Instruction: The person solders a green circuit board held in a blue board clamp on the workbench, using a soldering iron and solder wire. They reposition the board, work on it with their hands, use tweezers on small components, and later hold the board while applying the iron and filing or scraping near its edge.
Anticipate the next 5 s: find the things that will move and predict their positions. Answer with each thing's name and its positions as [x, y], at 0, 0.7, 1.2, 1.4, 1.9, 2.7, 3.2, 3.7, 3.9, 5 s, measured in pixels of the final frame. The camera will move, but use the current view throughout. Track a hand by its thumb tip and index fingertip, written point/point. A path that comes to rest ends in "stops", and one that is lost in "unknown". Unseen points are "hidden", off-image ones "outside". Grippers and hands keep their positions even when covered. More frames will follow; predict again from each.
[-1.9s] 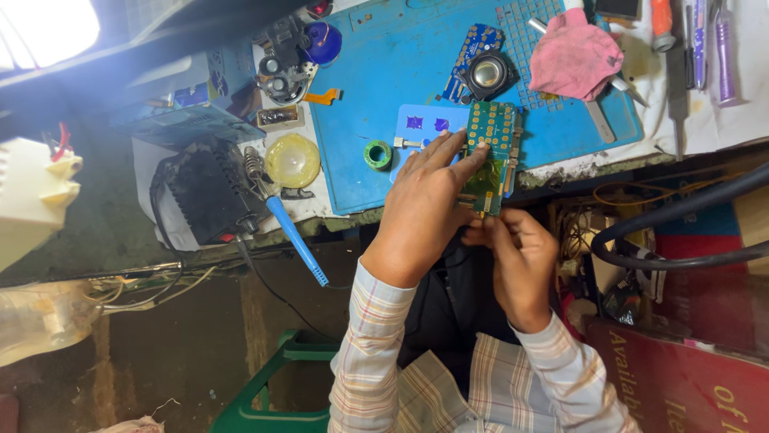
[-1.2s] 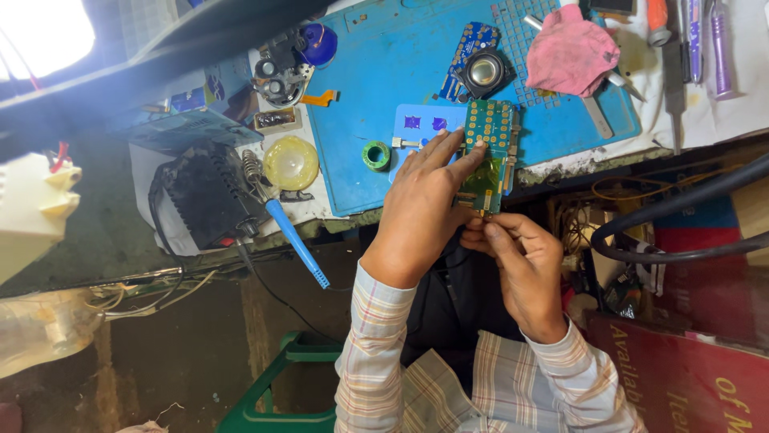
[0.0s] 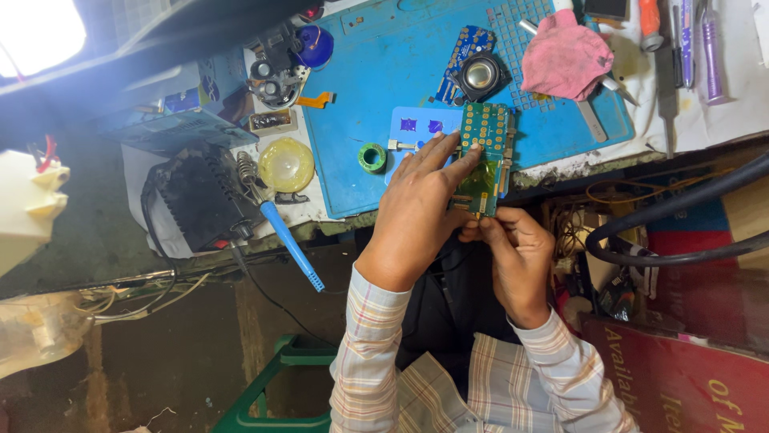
thin black cable with small metal plug: [472, 225] [480, 226] [511, 251] [519, 258] [511, 292] [565, 280] [569, 277] [601, 309] [609, 312] [610, 324]
spring-loaded metal clamp screw: [407, 146] [407, 146] [407, 146] [407, 146] [407, 146] [407, 146] [407, 146] [465, 166] [466, 171] [458, 156]
left hand: [461, 215]/[477, 145] [472, 218]/[490, 143] [482, 228]/[493, 150] [492, 255]/[499, 208] [501, 308]/[499, 286] [504, 218]/[472, 184] [521, 220]/[481, 187] [440, 178]/[447, 160] [444, 177]/[448, 170] [436, 158]/[439, 149]
right hand: [487, 220]/[480, 213] [493, 225]/[498, 225] [517, 255]/[522, 248] [524, 264]/[530, 254] [529, 298]/[521, 290] [570, 284]/[577, 282] [579, 279]/[583, 277] [612, 311]/[613, 306] [619, 314]/[621, 309] [619, 331]/[618, 323]

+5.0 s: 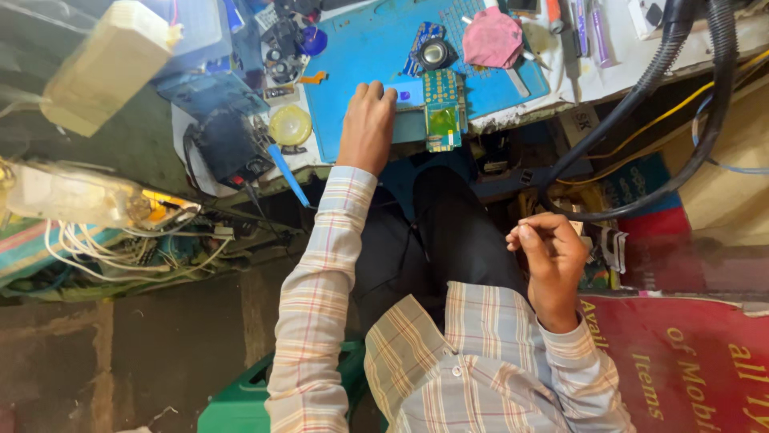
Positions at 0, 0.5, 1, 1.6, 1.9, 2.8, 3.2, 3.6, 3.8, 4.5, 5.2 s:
green circuit board: [442, 109] [442, 109] [442, 109] [442, 109] [442, 109] [434, 107] [435, 88] [447, 95] [456, 97] [495, 20] outside
blue circuit board with round speaker: [427, 49] [427, 49] [427, 49] [427, 49] [427, 49] [427, 49] [427, 49] [427, 49] [427, 49] [421, 38] [415, 27]
thin black cable with small metal plug: [519, 226] [529, 226] [528, 213] [518, 208] [515, 193] [460, 134] hidden hidden hidden [560, 211] [551, 218]
left hand: [389, 109]/[390, 101] [389, 108]/[395, 98] [411, 119]/[417, 95] [418, 134]/[408, 78] [401, 117]/[416, 92] [407, 105]/[417, 92] [402, 107]/[416, 88] [437, 137]/[431, 51] [444, 127]/[461, 84] outside [436, 44]/[396, 31]
right hand: [525, 229]/[525, 225] [536, 227]/[535, 223] [534, 214]/[533, 211] [523, 210]/[522, 206] [521, 193]/[521, 191] [485, 132]/[485, 132] [519, 88]/[511, 90] [589, 99]/[583, 96] [604, 145]/[601, 140] [581, 217]/[580, 215] [570, 222]/[568, 218]

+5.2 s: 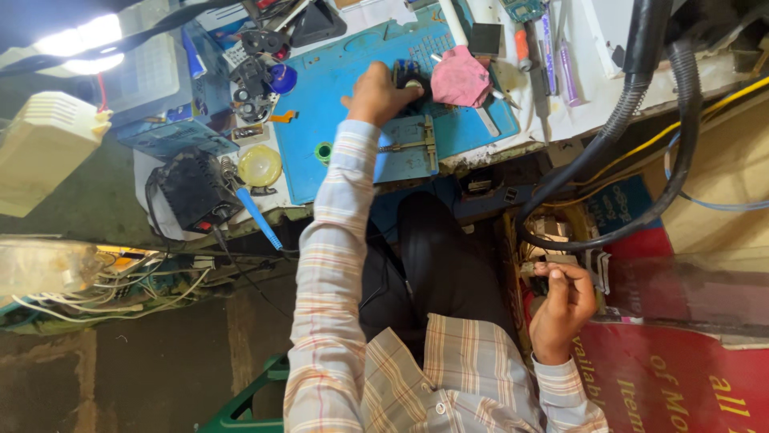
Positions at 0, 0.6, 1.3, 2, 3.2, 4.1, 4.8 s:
blue circuit board with round speaker: [407, 81] [394, 123] [415, 240] [433, 243] [443, 266] [418, 280] [400, 220]
thin black cable with small metal plug: [538, 267] [499, 197] hidden hidden hidden hidden hidden
left hand: [427, 95]/[389, 78] [402, 135]/[389, 117] [424, 260]/[421, 231] [437, 251]/[438, 223] [445, 284]/[447, 236] [424, 299]/[425, 249] [412, 238]/[403, 205]
right hand: [556, 271]/[554, 268] [507, 206]/[509, 202] [458, 202]/[458, 191] [462, 246]/[465, 231] [459, 306]/[457, 311] [434, 348]/[463, 292] [433, 238]/[441, 193]

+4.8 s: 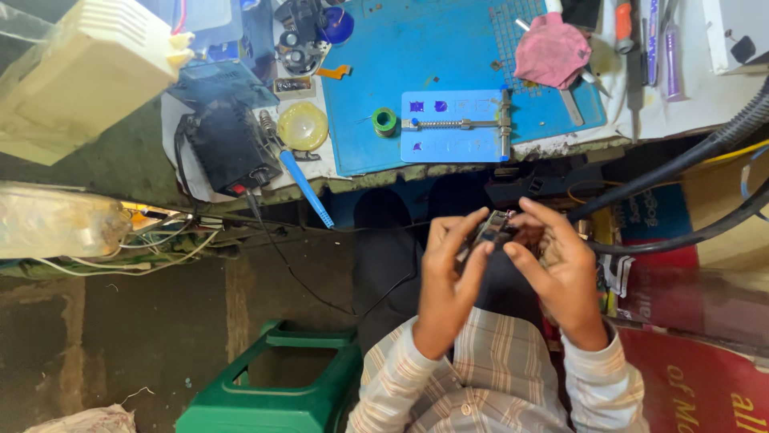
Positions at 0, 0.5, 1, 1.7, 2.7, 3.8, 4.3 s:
blue circuit board with round speaker: [494, 231] [490, 130] [484, 122] [494, 115] [486, 127] [491, 127] [494, 128]
left hand: [489, 246]/[485, 210] [504, 123]/[475, 80] [491, 102]/[481, 85] [480, 112]/[468, 93] [456, 141]/[457, 115] [492, 111]/[489, 98] [493, 101]/[488, 91]
right hand: [507, 247]/[521, 199] [506, 169]/[499, 139] [521, 144]/[495, 141] [511, 145]/[503, 152] [502, 147]/[504, 170] [491, 151]/[496, 175] [500, 166]/[511, 171]

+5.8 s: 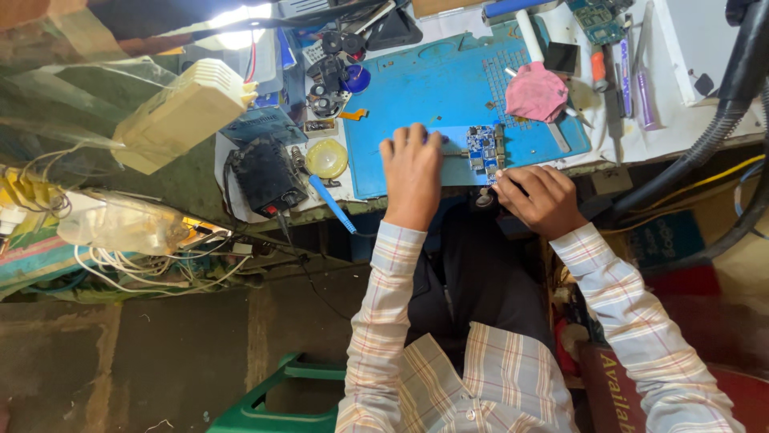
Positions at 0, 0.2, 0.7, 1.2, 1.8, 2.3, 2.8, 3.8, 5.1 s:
left hand: [434, 154]/[434, 144] [412, 157]/[416, 150] [418, 157]/[421, 150] [434, 166]/[429, 149] [427, 170]/[428, 153] [427, 170]/[427, 155] [420, 163]/[422, 153] [412, 161]/[413, 152] [420, 158]/[420, 147]
right hand: [496, 186]/[498, 175] [495, 187]/[498, 176] [489, 187]/[492, 177] [494, 183]/[504, 173] [495, 201]/[490, 190] [496, 191]/[489, 185] [496, 170]/[489, 172] [486, 169]/[484, 178] [485, 171]/[481, 181]

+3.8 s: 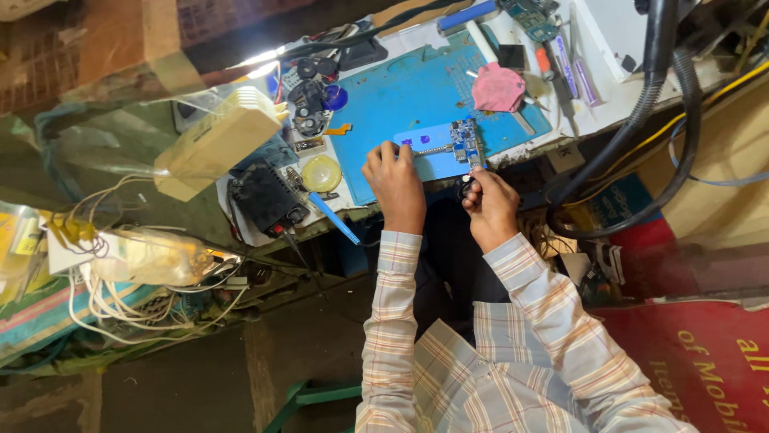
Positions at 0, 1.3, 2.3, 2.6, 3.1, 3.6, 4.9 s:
left hand: [406, 161]/[406, 153] [412, 157]/[411, 148] [452, 130]/[446, 109] [455, 118]/[454, 112] [450, 130]/[448, 125] [454, 128]/[451, 122] [410, 155]/[403, 152]
right hand: [474, 157]/[473, 165] [473, 159]/[471, 168] [471, 165]/[471, 175] [473, 163]/[474, 174] [472, 163]/[473, 177] [449, 163]/[494, 120] [450, 152]/[479, 125]

